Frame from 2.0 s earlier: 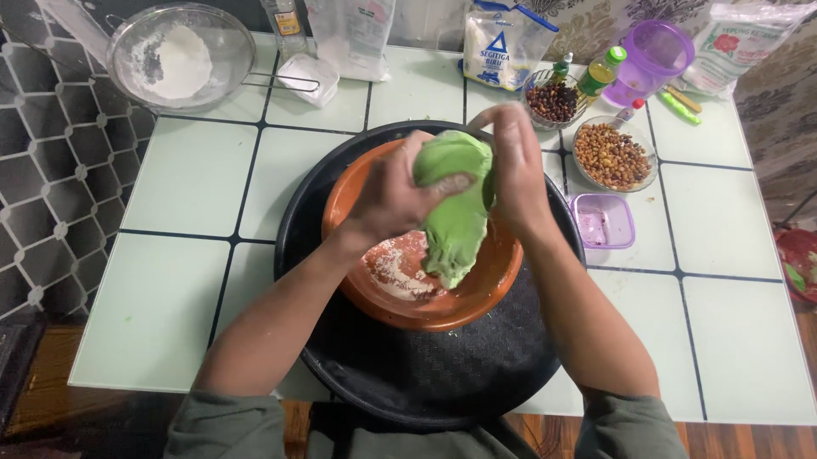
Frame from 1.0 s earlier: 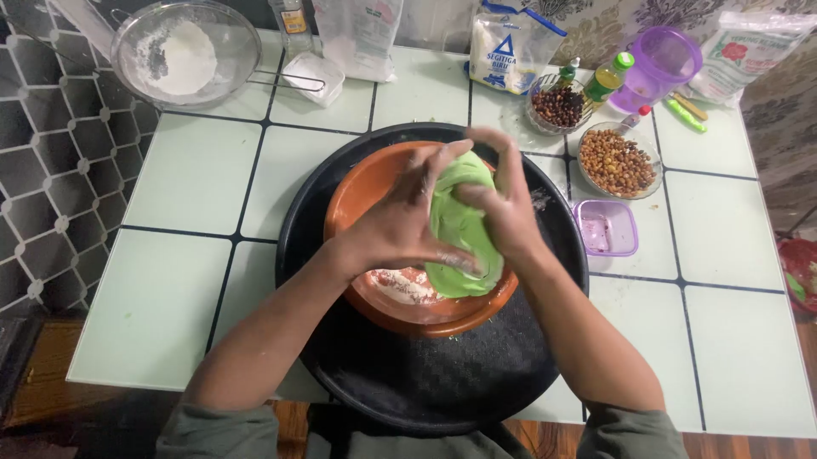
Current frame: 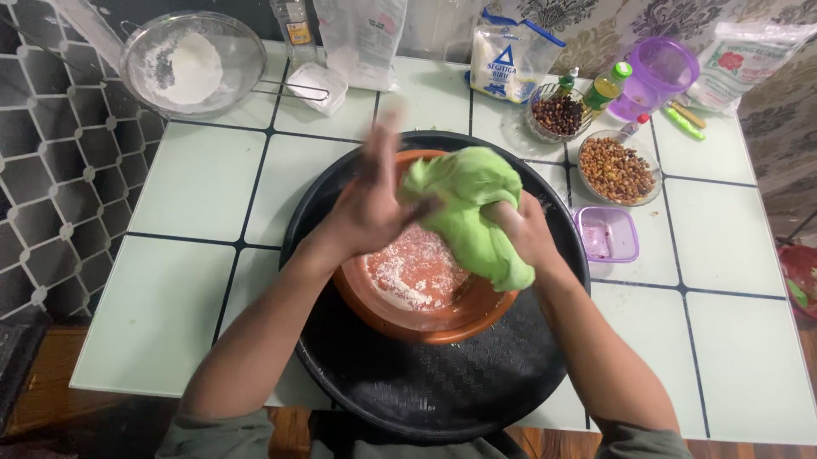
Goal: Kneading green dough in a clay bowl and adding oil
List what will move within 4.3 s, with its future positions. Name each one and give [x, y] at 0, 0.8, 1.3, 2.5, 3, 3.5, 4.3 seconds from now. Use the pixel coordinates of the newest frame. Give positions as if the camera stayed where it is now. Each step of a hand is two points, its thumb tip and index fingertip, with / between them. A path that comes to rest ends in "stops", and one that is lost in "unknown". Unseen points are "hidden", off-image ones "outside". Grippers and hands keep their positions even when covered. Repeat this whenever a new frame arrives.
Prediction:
green dough: [472, 210] [434, 197] [454, 226] [400, 254] [388, 272] [417, 232] [427, 248]
left hand: [457, 196]/[403, 111] [402, 137]/[399, 131] [478, 184]/[452, 172] [383, 182]/[384, 161] [378, 178]/[379, 156] [383, 183]/[382, 162] [386, 182]/[387, 161]
right hand: [486, 216]/[481, 215] [481, 170]/[466, 179] [520, 132]/[468, 137] [401, 284]/[372, 250] [395, 283]/[372, 271] [405, 230]/[401, 213] [433, 297]/[407, 242]

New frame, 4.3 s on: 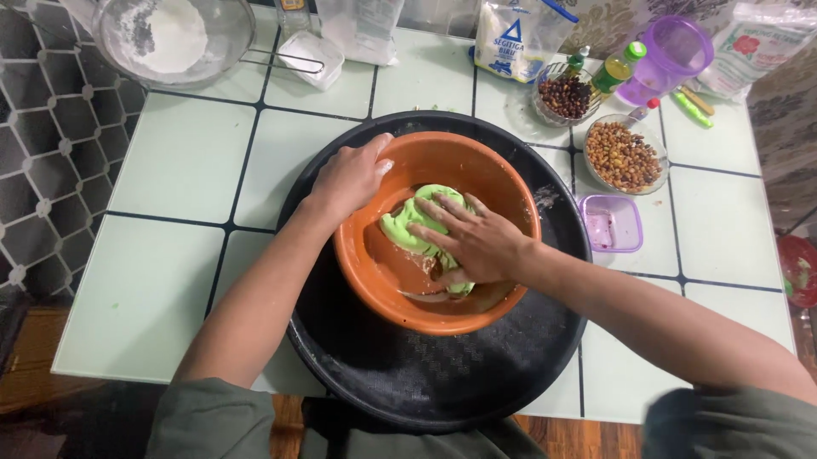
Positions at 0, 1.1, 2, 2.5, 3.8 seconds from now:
green dough: [429, 235] [438, 247] [458, 231] [429, 265] [460, 212]
left hand: [387, 164]/[388, 141] [391, 164]/[392, 141] [395, 163]/[396, 139] [392, 162]/[392, 138] [446, 253]/[456, 142]
right hand: [434, 285]/[408, 227] [476, 247]/[453, 193] [462, 208]/[466, 191] [427, 289]/[412, 271] [486, 139]/[468, 160]

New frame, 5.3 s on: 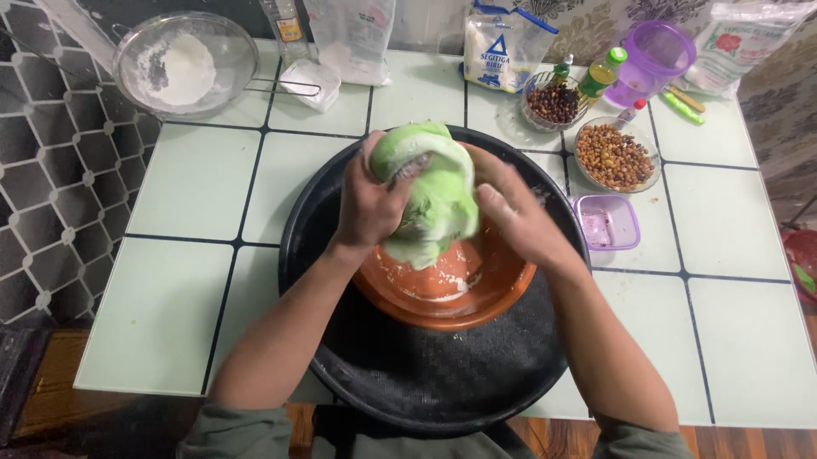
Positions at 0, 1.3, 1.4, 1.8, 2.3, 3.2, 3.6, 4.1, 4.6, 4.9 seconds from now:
green dough: [430, 191] [439, 201] [442, 206] [461, 228] [432, 197] [443, 199] [464, 223] [438, 200] [448, 215] [464, 209]
left hand: [429, 161]/[403, 138] [416, 149]/[416, 153] [405, 153]/[417, 159] [469, 210]/[455, 132] [392, 129]/[404, 138] [430, 142]/[425, 173] [416, 166]/[409, 135] [462, 142]/[437, 163] [418, 164]/[434, 167] [496, 204]/[467, 125]
right hand: [476, 182]/[460, 140] [453, 179]/[461, 153] [464, 179]/[460, 174] [477, 163]/[470, 172] [462, 160]/[442, 177] [495, 184]/[473, 157] [507, 148]/[492, 181] [466, 179]/[450, 154] [485, 138]/[489, 177] [477, 126]/[459, 153]

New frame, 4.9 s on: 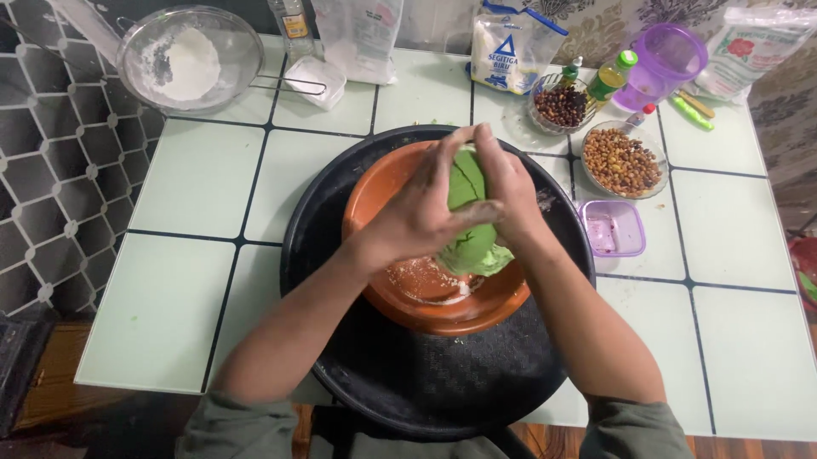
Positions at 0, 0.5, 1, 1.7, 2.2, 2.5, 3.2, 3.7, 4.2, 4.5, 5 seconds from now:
green dough: [470, 214] [441, 201] [433, 260] [429, 273] [449, 211] [412, 254] [450, 241] [435, 269] [446, 241] [468, 253] [423, 274]
orange clay bowl: [440, 237] [440, 237] [440, 237] [451, 260] [447, 252] [446, 242] [451, 235] [452, 236] [454, 231] [456, 230] [449, 241]
left hand: [504, 211]/[476, 129] [472, 166]/[449, 169] [439, 201]/[431, 180] [406, 189]/[406, 172] [405, 182]/[405, 168] [402, 170]/[401, 158] [396, 169]/[394, 154] [394, 171]/[394, 153] [398, 169]/[397, 151] [396, 168]/[394, 151] [398, 171]/[399, 155]
right hand: [486, 130]/[466, 157] [436, 222]/[456, 175] [451, 228]/[452, 201] [422, 255]/[445, 231] [458, 205]/[463, 183] [421, 276]/[413, 255] [428, 230]/[446, 187] [454, 295]/[424, 287] [431, 271]/[400, 241] [446, 219]/[474, 211] [420, 301]/[415, 253]

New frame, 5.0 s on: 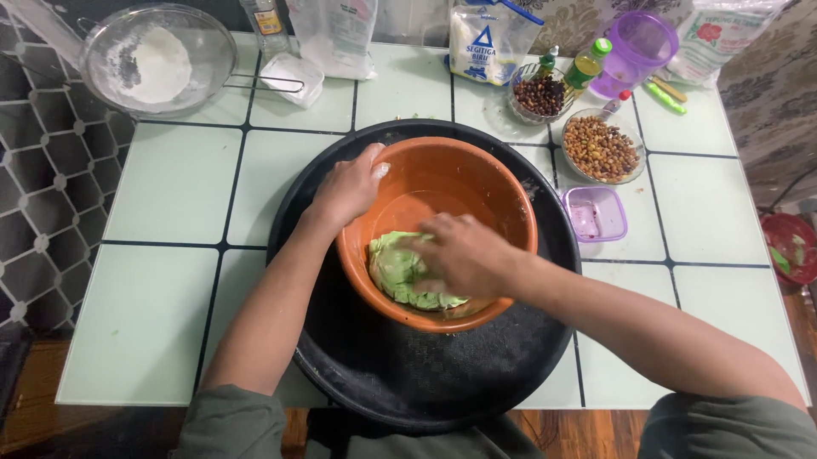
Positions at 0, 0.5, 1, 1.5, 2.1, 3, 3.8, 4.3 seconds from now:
green dough: [412, 269] [419, 231] [449, 263] [424, 263] [408, 268] [466, 239] [369, 190] [453, 218]
orange clay bowl: [437, 235] [438, 230] [435, 243] [439, 242] [439, 241] [440, 255] stops
left hand: [381, 167]/[381, 151] [376, 172]/[373, 152] [381, 176]/[379, 159] [382, 175]/[380, 158] [380, 176]/[379, 158] [461, 248]/[464, 168] [287, 183]/[289, 131] [411, 189]/[409, 172]
right hand: [410, 296]/[403, 248] [393, 220]/[399, 185] [446, 254]/[454, 211] [412, 263]/[435, 233] [443, 267]/[378, 265] [454, 226]/[454, 206] [408, 204]/[395, 162] [494, 166]/[461, 138]

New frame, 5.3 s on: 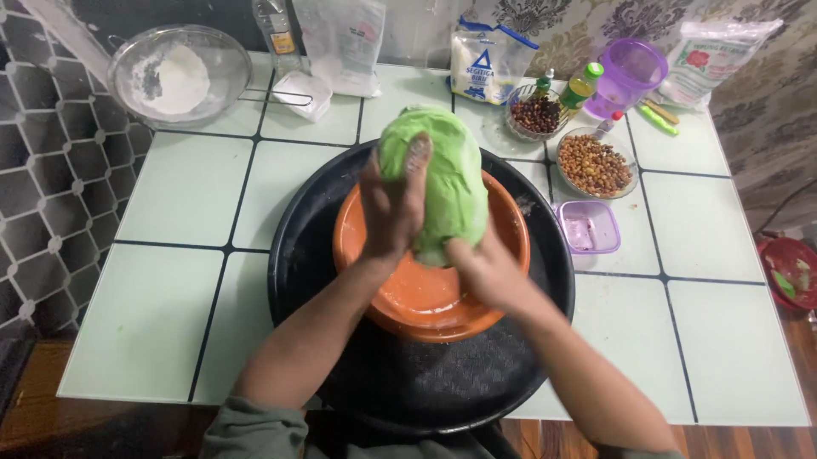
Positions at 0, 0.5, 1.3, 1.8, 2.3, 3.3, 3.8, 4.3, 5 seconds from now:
green dough: [437, 182] [471, 238] [449, 221] [441, 223] [443, 211] [452, 205] [451, 221] [463, 215] [419, 180]
left hand: [428, 137]/[423, 140] [460, 264]/[472, 174] [429, 180]/[402, 137] [455, 169]/[436, 173] [397, 151]/[412, 160] [407, 162]/[431, 159] [459, 171]/[443, 181] [393, 138]/[385, 130] [385, 125]/[392, 124]
right hand: [444, 238]/[455, 178] [464, 197]/[459, 194] [490, 160]/[484, 181] [491, 141]/[471, 124] [480, 175]/[473, 177] [512, 178]/[492, 178] [501, 129]/[467, 113] [517, 168]/[502, 174] [469, 185]/[451, 158]

